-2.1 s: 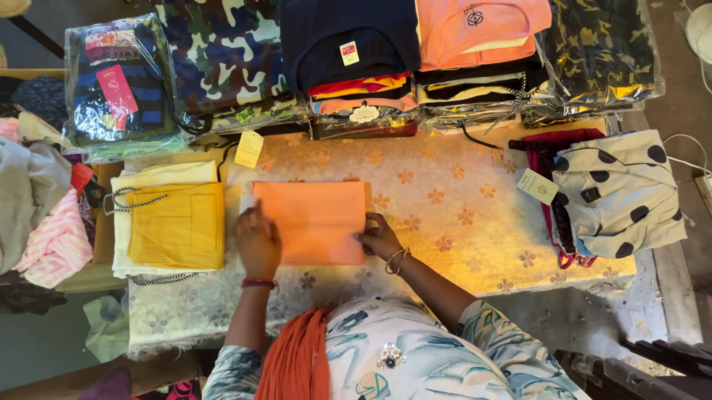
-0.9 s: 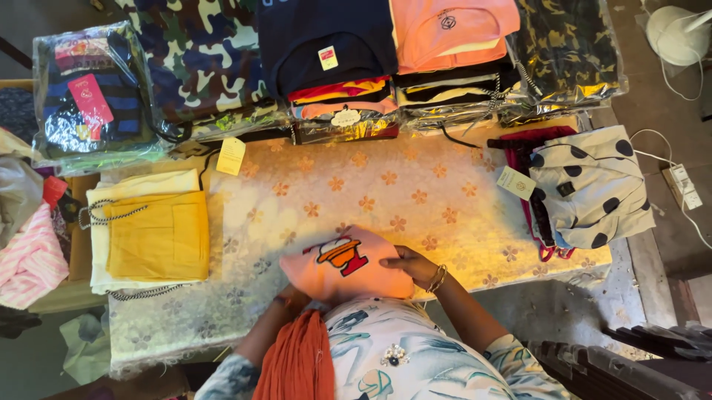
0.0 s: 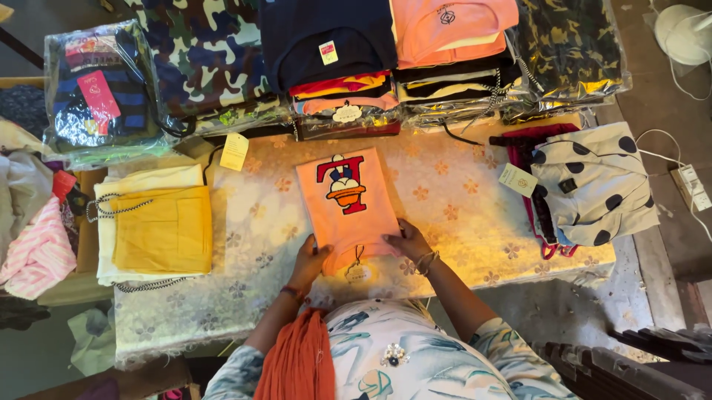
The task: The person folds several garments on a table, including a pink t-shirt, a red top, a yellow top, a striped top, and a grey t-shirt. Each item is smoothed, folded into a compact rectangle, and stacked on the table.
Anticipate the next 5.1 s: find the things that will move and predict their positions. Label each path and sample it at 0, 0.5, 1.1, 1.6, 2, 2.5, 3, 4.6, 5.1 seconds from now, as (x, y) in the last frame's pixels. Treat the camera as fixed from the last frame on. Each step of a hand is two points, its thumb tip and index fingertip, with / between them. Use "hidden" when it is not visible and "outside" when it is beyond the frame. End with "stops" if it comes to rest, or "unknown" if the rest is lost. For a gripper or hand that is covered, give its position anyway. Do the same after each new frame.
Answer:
pink t-shirt with cartoon duck print: (348, 209) (365, 231) (452, 237) (599, 170) (585, 182) (577, 187) (615, 166) stops
left hand: (331, 246)/(329, 237) (349, 269)/(335, 236) (429, 257)/(418, 216) (566, 213)/(553, 165) (559, 220)/(553, 176) (532, 252)/(521, 221) (387, 259)/(382, 246) unknown
right hand: (385, 235)/(385, 224) (409, 245)/(399, 226) (494, 242)/(482, 215) (641, 206)/(637, 176) (634, 202)/(631, 186) (633, 222)/(664, 204) (530, 203)/(561, 167) (449, 255)/(444, 240) (444, 252)/(442, 239)

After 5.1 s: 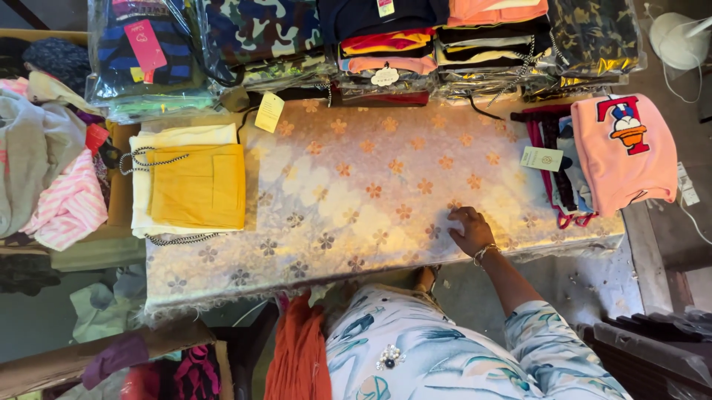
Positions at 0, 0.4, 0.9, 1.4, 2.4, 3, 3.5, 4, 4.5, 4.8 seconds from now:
red long-sleeved top with sequins: (141, 383) (194, 314) (274, 210) (345, 204) (597, 159) (399, 168) (374, 176) (393, 88) (399, 177) (399, 184)
right hand: (451, 231)/(451, 218) (449, 232)/(449, 216) (448, 229)/(452, 212) (422, 230)/(426, 203) (507, 156)/(500, 126) (410, 206)/(413, 172) (495, 144)/(500, 133) (570, 68)/(571, 42) (499, 205)/(490, 191) (489, 226)/(490, 207)

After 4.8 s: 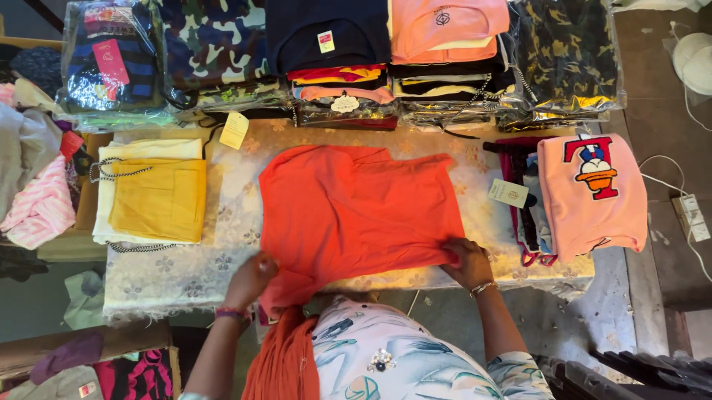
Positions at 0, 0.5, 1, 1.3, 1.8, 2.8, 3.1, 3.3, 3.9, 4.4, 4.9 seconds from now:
red long-sleeved top with sequins: (358, 216) (357, 222) (354, 220) (354, 223) (354, 226) (352, 204) (354, 207) (357, 207) (355, 208) (351, 191) (349, 184)
left hand: (277, 269)/(273, 266) (269, 225)/(256, 207) (275, 184)/(272, 182) (276, 193)/(269, 189) (256, 178)/(252, 176) (270, 273)/(233, 260) (282, 308)/(275, 306) (311, 313)/(303, 298) (271, 331)/(264, 306) (247, 178)/(242, 155) (246, 229)/(242, 225)
right hand: (444, 265)/(446, 245) (450, 240)/(450, 230) (380, 166)/(386, 158) (358, 155)/(353, 147) (430, 176)/(430, 171) (431, 266)/(434, 240) (442, 260)/(442, 250) (446, 256)/(445, 249) (448, 260)/(448, 249) (446, 209)/(447, 205) (446, 211)/(454, 197)

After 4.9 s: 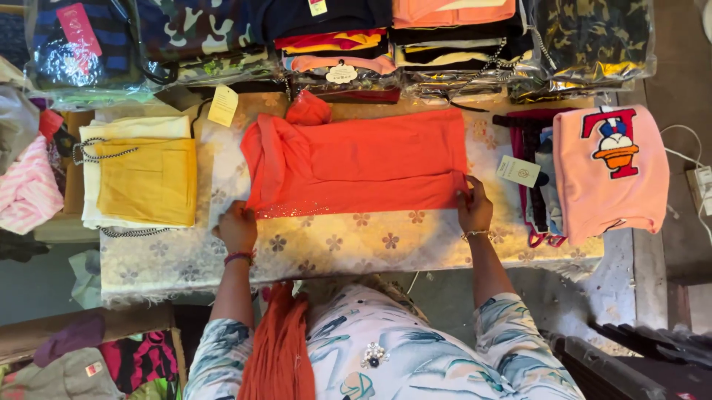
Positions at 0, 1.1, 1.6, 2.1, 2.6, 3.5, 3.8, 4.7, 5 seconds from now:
red long-sleeved top with sequins: (356, 163) (362, 166) (368, 173) (360, 172) (358, 171) (366, 169) (361, 172) (360, 183) (359, 186)
left hand: (250, 211)/(245, 207) (277, 201)/(272, 191) (351, 229)/(348, 213) (254, 221)/(251, 213) (251, 220)/(248, 216) (314, 131)/(317, 112) (302, 123)/(299, 118) (242, 199)/(251, 202) (312, 223)/(312, 222)
right hand: (459, 191)/(468, 177) (432, 209)/(448, 185) (366, 220)/(361, 202) (439, 193)/(443, 174) (442, 186)/(454, 169) (437, 149)/(435, 123) (440, 145)/(435, 115) (452, 175)/(450, 158) (448, 183)/(446, 168)

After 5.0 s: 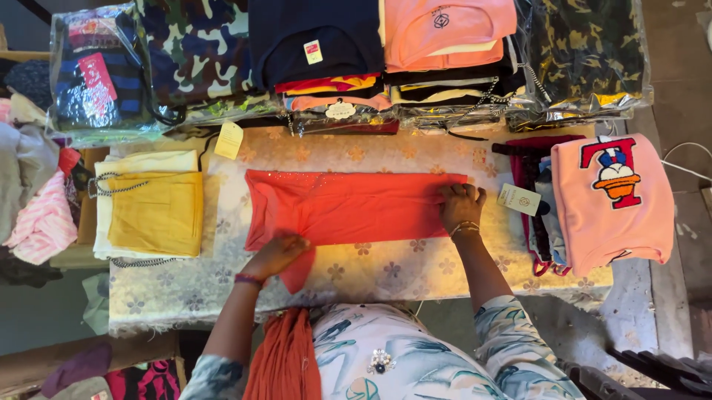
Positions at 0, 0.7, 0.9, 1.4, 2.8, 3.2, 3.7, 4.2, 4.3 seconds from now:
left hand: (305, 247)/(305, 246) (278, 200)/(278, 181) (287, 192)/(291, 173) (267, 186)/(270, 177) (299, 287)/(294, 278) (269, 216)/(271, 204) (278, 225)/(274, 201) (270, 221)/(270, 213) (268, 221)/(270, 214)
right hand: (443, 206)/(441, 191) (388, 220)/(396, 192) (383, 224)/(385, 198) (451, 189)/(461, 177) (318, 289)/(307, 260) (307, 275)/(295, 260) (376, 261)/(362, 238) (337, 288)/(335, 280) (332, 289)/(337, 282)

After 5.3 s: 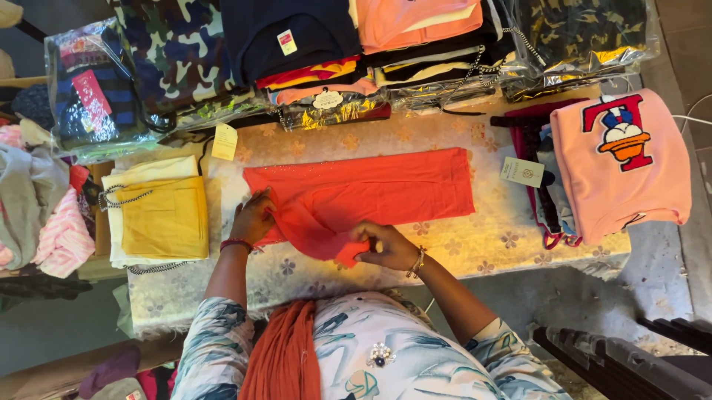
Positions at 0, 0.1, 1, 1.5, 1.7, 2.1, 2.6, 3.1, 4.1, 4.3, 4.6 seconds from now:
red long-sleeved top with sequins: (359, 194) (360, 195) (364, 195) (354, 198) (349, 199) (333, 201) (335, 199) (334, 197) (343, 207) (357, 203) (396, 196)
left hand: (274, 217)/(272, 210) (275, 217)/(272, 210) (289, 183)/(286, 172) (352, 200)/(345, 178) (367, 184)/(369, 175) (381, 192)/(364, 169) (393, 195)/(398, 174) (403, 211)/(393, 180) (334, 199)/(350, 194) (355, 195)/(388, 189) (364, 205)/(361, 186)
right hand: (359, 262)/(364, 251) (369, 251)/(366, 215) (426, 173)/(437, 171) (439, 183)/(455, 174) (429, 183)/(441, 157) (413, 199)/(426, 168) (395, 210)/(403, 179) (410, 200)/(424, 180) (341, 243)/(350, 202) (385, 208)/(394, 186) (456, 189)/(459, 166)

